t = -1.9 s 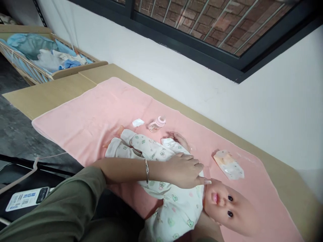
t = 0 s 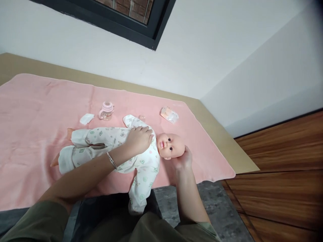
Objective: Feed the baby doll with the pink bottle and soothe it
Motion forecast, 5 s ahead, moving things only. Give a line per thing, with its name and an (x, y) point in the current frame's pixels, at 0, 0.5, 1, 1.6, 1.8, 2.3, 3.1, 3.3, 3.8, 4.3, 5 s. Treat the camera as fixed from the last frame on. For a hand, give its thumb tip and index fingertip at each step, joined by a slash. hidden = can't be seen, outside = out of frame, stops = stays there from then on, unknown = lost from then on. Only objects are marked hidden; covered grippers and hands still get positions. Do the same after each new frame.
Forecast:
left hand: (151, 134)/(151, 134) (153, 137)/(150, 135) (155, 141)/(152, 135) stops
right hand: (180, 143)/(171, 139) (184, 148)/(182, 140) (175, 139)/(171, 135) (166, 134)/(161, 133) (165, 136)/(157, 134) (169, 133)/(159, 133) (166, 129)/(164, 133) (169, 130)/(168, 134) (167, 130)/(169, 136) stops

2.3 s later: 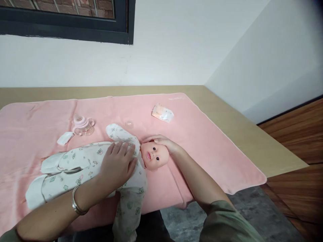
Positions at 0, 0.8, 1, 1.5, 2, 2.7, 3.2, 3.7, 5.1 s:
right hand: (153, 142)/(145, 142) (152, 136)/(152, 141) (153, 138)/(155, 142) (151, 138)/(158, 144) (153, 137)/(160, 143) (151, 135)/(159, 142) (152, 136)/(159, 143) (160, 135)/(161, 141) (154, 136)/(161, 143)

